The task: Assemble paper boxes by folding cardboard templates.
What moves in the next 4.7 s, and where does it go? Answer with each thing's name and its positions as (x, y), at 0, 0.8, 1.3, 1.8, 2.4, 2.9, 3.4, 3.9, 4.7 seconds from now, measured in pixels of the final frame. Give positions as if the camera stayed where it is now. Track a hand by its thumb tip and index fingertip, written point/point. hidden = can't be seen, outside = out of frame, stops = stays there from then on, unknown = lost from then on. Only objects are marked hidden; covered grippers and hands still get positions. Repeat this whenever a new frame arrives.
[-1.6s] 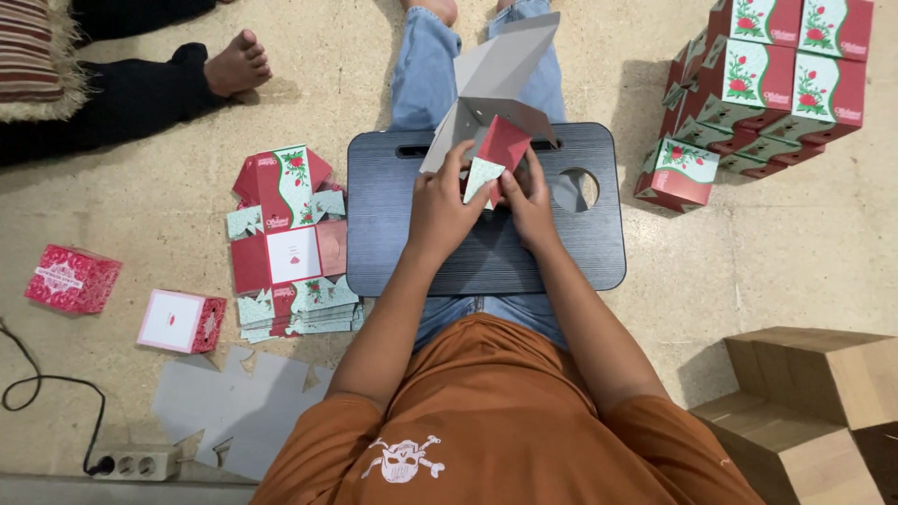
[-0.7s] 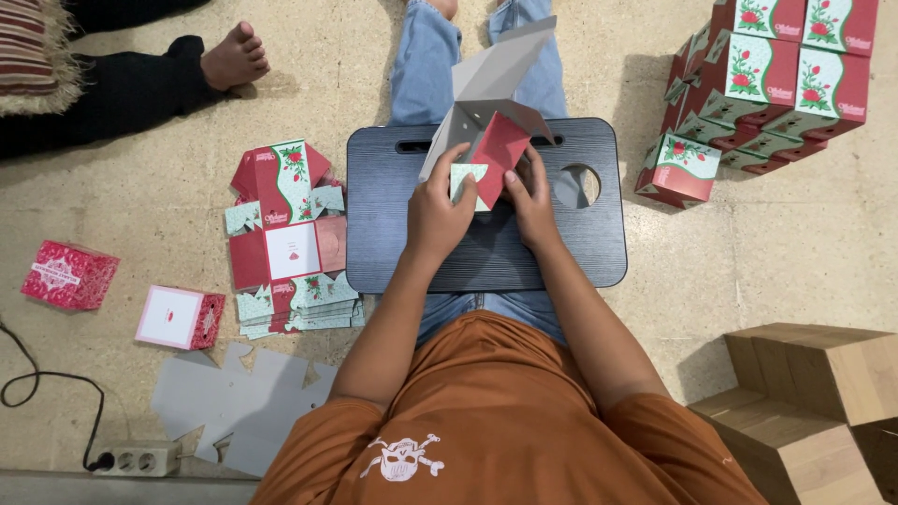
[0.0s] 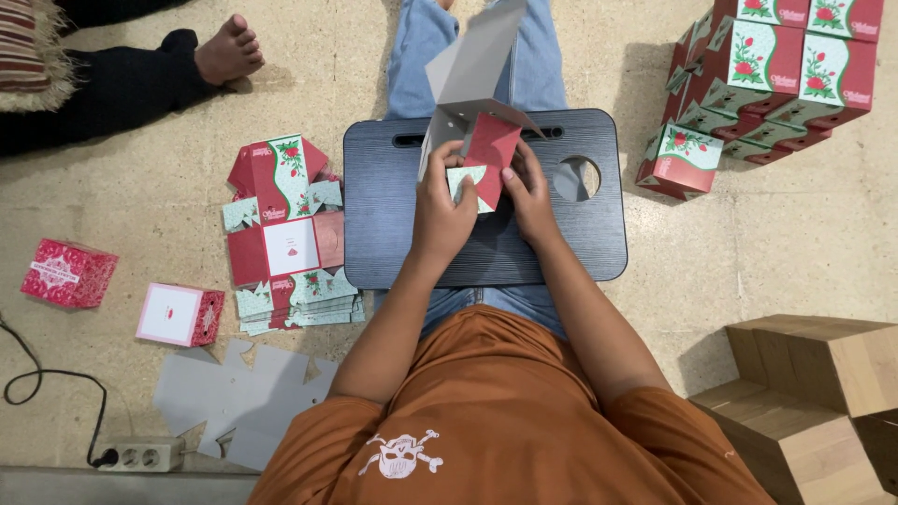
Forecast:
red and mint rose-print paper box: (474, 140) (465, 149) (459, 133) (443, 156) (451, 172) (455, 162) (466, 158) (477, 151) (463, 138)
left hand: (466, 181)/(462, 142) (499, 170)/(486, 143) (484, 141)/(489, 142) (480, 147)/(480, 153) (485, 156)/(468, 141) (474, 167)/(457, 147) (477, 166)/(485, 161) (483, 165)/(498, 159) (522, 170)/(517, 151)
right hand: (506, 166)/(515, 134) (511, 185)/(512, 138) (466, 203)/(487, 171) (495, 180)/(490, 152) (515, 181)/(505, 167) (490, 187)/(514, 150) (487, 187)/(539, 134) (503, 174)/(550, 137) (495, 181)/(474, 173)

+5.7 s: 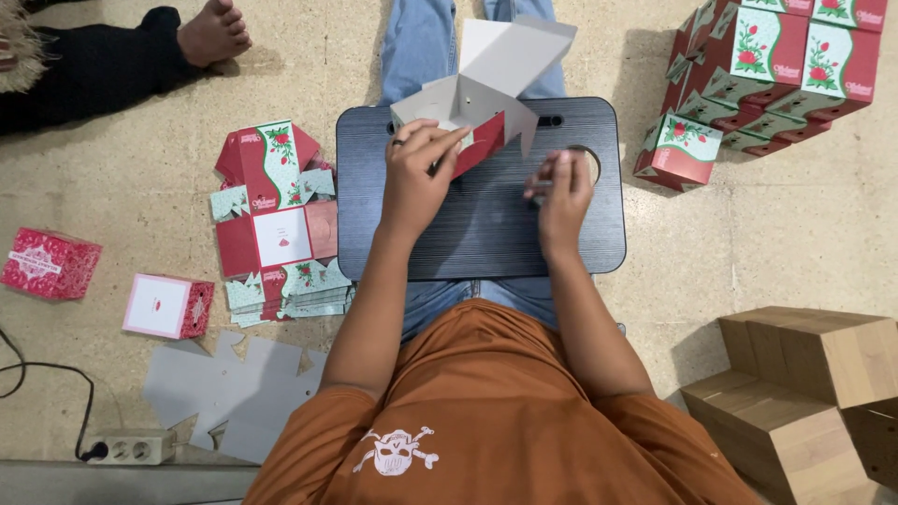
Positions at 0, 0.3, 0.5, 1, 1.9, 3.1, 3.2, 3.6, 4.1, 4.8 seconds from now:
red and mint rose-print paper box: (470, 119) (481, 134) (480, 136) (491, 138) (477, 126) (472, 129) (471, 130) (470, 128) (469, 129) (471, 138)
left hand: (453, 146)/(468, 132) (461, 156)/(477, 141) (463, 155)/(479, 145) (479, 168)/(493, 159) (452, 151)/(464, 123) (464, 162)/(461, 173) (465, 163)/(463, 171) (473, 161)/(466, 171) (473, 162)/(465, 172) (444, 150)/(414, 116)
right hand: (566, 155)/(545, 158) (510, 152)/(552, 124) (501, 152)/(529, 113) (520, 149)/(546, 141) (481, 172)/(479, 140) (490, 157)/(503, 118) (489, 157)/(500, 120) (494, 153)/(498, 158) (484, 159)/(491, 161) (507, 148)/(533, 111)

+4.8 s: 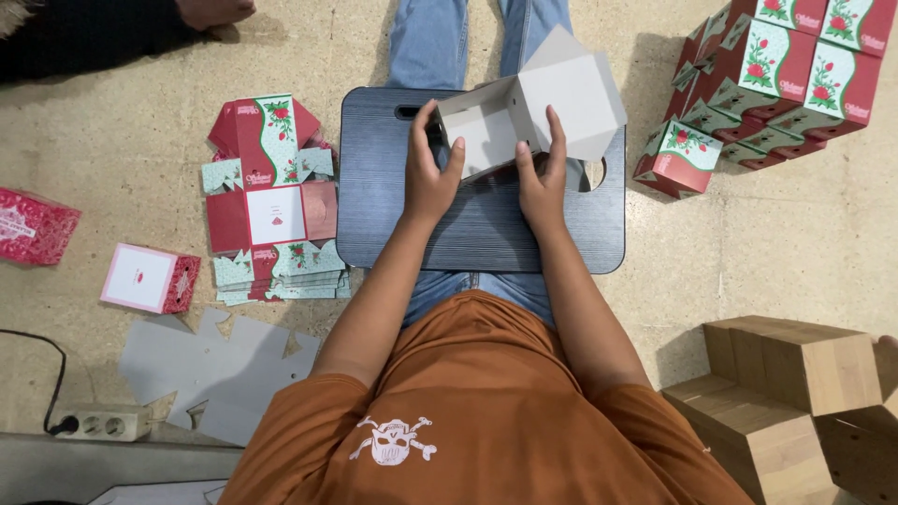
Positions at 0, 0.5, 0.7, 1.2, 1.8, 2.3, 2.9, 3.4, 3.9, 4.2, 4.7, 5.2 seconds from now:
red and mint rose-print paper box: (487, 129) (490, 141) (490, 149) (502, 148) (490, 149) (483, 151) (488, 151) (497, 123) (482, 118) (479, 114) (470, 118) (478, 125)
left hand: (458, 139)/(430, 102) (445, 138)/(449, 114) (438, 137)/(455, 118) (457, 139)/(462, 115) (452, 137)/(461, 107) (459, 139)/(456, 109) (440, 139)/(448, 104) (513, 200)/(438, 101) (484, 170)/(406, 90) (479, 164)/(409, 87) (449, 142)/(412, 89) (480, 169)/(423, 90)
right hand: (522, 143)/(552, 107) (510, 151)/(542, 113) (507, 155)/(536, 115) (536, 156)/(549, 128) (525, 165)/(527, 148) (527, 153)/(548, 113) (523, 154)/(553, 121) (530, 152)/(555, 123) (541, 143)/(499, 158) (544, 144)/(527, 144) (585, 146)/(601, 126) (540, 161)/(562, 124)

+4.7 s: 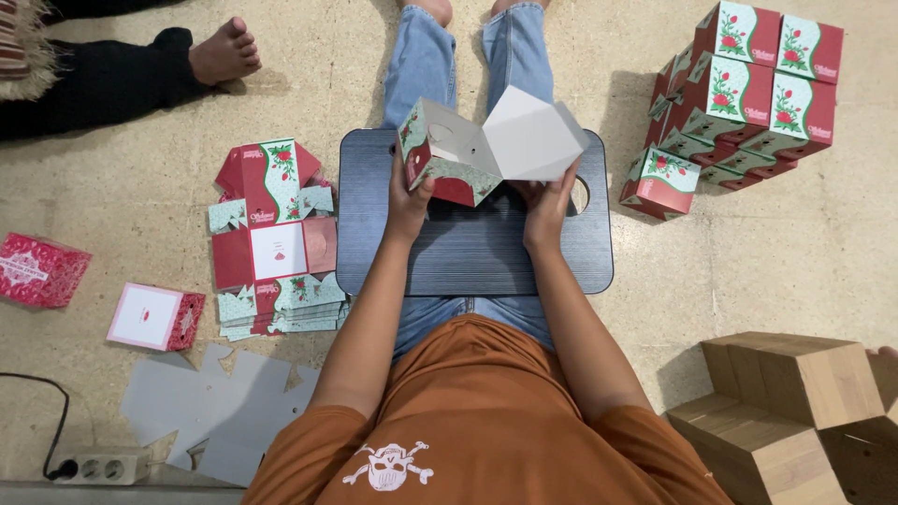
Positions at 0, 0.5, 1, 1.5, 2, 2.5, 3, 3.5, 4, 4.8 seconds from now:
left hand: (438, 174)/(402, 128) (467, 197)/(412, 128) (466, 195)/(413, 130) (467, 197)/(411, 130) (465, 201)/(406, 130) (465, 203)/(404, 132) (464, 204)/(399, 132) (459, 191)/(383, 134) (482, 210)/(410, 135) (491, 205)/(419, 130)
right hand: (564, 172)/(580, 154) (523, 188)/(543, 154) (491, 193)/(498, 161) (519, 184)/(561, 157) (480, 205)/(491, 179) (487, 201)/(498, 178) (487, 202)/(490, 180) (517, 185)/(571, 150) (525, 172)/(548, 149) (506, 170)/(535, 152)

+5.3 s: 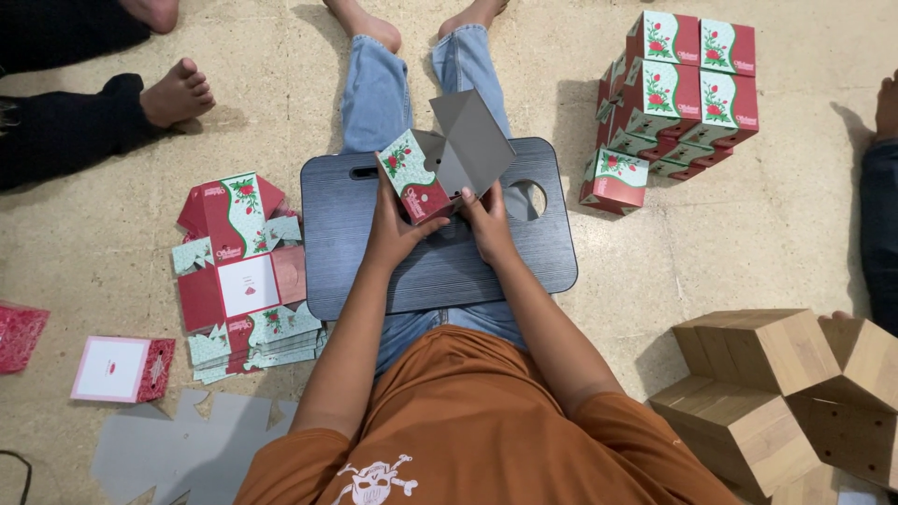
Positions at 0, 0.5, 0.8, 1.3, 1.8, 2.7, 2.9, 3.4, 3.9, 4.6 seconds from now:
red and mint rose-print paper box: (432, 168) (434, 162) (433, 161) (432, 163) (436, 166) (444, 157) (449, 156) (446, 156) (440, 166) (440, 167)
left hand: (451, 221)/(376, 154) (442, 210)/(373, 154) (444, 212)/(435, 184) (444, 178)/(438, 166) (446, 179)/(435, 159) (448, 203)/(412, 163) (447, 197)/(415, 164) (440, 199)/(417, 165) (454, 205)/(411, 165) (439, 204)/(412, 163)
right hand: (461, 183)/(487, 160) (466, 183)/(494, 160) (465, 185)/(490, 161) (452, 196)/(484, 160) (472, 201)/(482, 167) (482, 188)/(481, 169) (482, 186)/(482, 167) (474, 199)/(470, 169) (469, 197)/(465, 174) (477, 198)/(465, 174)

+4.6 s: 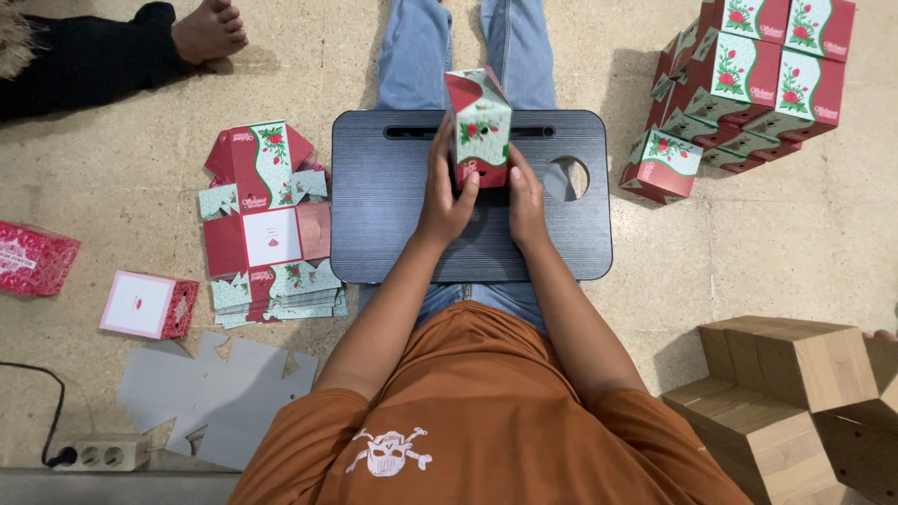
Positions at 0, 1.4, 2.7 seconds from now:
red and mint rose-print paper box: (480, 129) (478, 156) (467, 150)
left hand: (476, 171)/(451, 122) (462, 163)/(458, 141) (440, 157)/(433, 118)
right hand: (515, 168)/(505, 140) (515, 155)/(509, 137) (478, 212)/(493, 173)

